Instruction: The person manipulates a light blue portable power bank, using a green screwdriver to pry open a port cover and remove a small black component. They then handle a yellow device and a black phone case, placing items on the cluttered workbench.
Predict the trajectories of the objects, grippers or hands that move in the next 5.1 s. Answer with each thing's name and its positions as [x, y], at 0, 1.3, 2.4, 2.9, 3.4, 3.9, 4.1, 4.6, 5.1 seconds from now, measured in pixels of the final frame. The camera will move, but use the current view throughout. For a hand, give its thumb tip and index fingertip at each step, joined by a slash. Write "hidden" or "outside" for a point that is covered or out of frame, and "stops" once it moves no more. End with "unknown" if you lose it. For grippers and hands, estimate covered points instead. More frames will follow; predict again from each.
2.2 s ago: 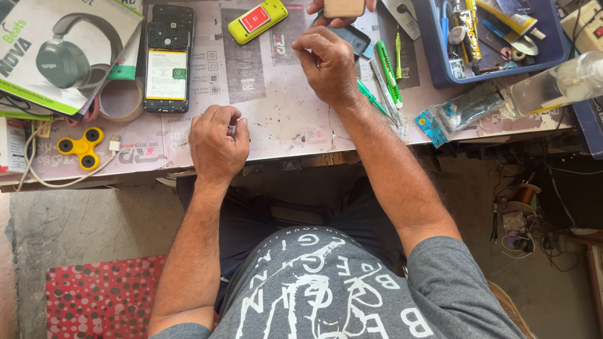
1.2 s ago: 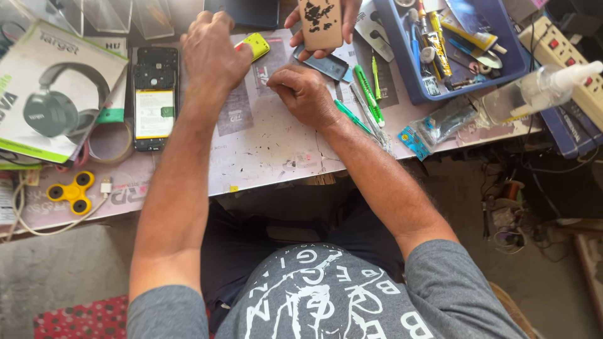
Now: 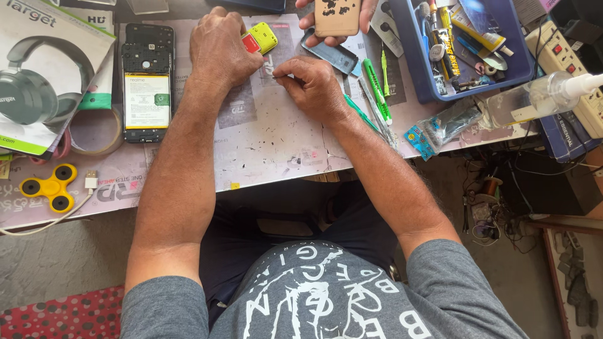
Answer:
yellow mobile phone with red battery: [251, 43] [241, 42] [236, 50] [232, 47] [230, 47] [230, 48] [229, 48] stops
small black memory card: hidden [281, 66] [278, 53] stops
left hand: [260, 60]/[241, 34] [243, 12]/[250, 24] [239, 18]/[245, 29] [226, 21]/[236, 30] [218, 17]/[231, 29] [229, 24]/[231, 31] [228, 25]/[232, 35] [230, 30]/[231, 39] [231, 33]/[231, 42]
right hand: [279, 80]/[277, 75] [285, 66]/[285, 54] [302, 69]/[290, 60] [296, 78]/[289, 78] [296, 80]/[292, 83] stops

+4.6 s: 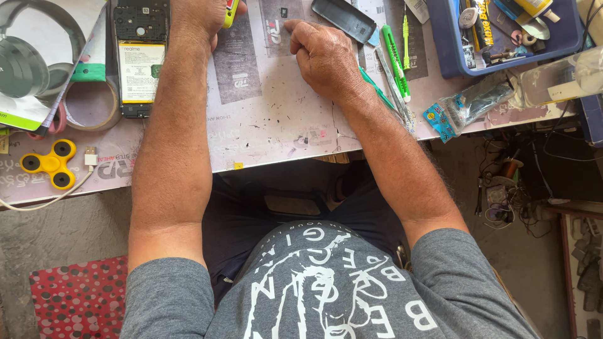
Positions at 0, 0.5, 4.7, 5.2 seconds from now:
yellow mobile phone with red battery: [229, 8] [230, 11] hidden [253, 4]

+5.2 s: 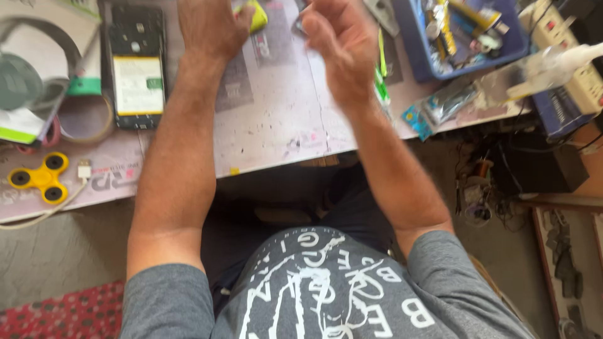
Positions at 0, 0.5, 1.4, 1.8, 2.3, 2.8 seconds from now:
yellow mobile phone with red battery: [247, 19] [246, 14] [243, 5] stops
right hand: [319, 17]/outside [414, 39]/[357, 24] [270, 110]/[272, 103] [319, 47]/[332, 33] outside unknown

